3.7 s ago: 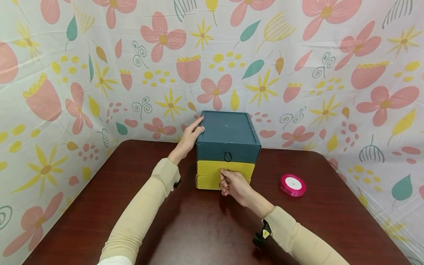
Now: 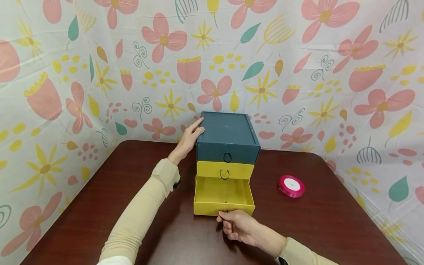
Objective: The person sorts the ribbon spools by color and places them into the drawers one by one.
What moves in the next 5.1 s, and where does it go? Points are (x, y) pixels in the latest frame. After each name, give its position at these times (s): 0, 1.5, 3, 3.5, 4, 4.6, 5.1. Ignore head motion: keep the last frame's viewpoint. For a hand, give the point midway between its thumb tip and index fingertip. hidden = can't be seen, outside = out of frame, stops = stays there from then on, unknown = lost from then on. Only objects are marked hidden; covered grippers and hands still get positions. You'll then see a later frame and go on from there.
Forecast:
magenta ribbon spool: (291, 186) (291, 186) (277, 184) (268, 184) (256, 187) (238, 190) (230, 189)
right hand: (225, 218) (288, 171) (276, 180) (266, 180) (254, 185) (238, 188) (233, 187)

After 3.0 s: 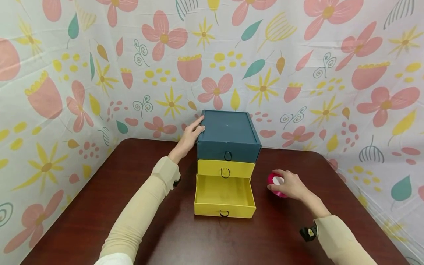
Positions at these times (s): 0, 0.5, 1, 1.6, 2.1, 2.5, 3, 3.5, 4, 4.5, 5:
magenta ribbon spool: (278, 183) (269, 183) (256, 187) (238, 189) (231, 188) (227, 188) (224, 192) stops
right hand: (277, 179) (267, 179) (255, 184) (239, 187) (233, 185) (231, 185) (229, 188) (229, 207) (225, 226) (224, 217) (223, 215)

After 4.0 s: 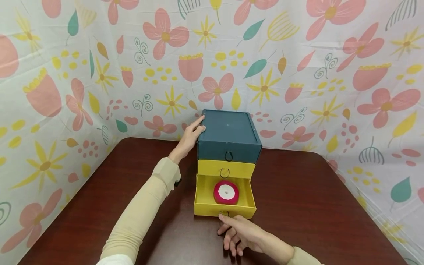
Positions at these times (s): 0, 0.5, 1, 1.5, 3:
yellow drawer with black loop handle: (225, 206) (225, 207) (224, 205) (225, 200) (224, 184)
right hand: (226, 226) (224, 217) (223, 215) (224, 210) (225, 190)

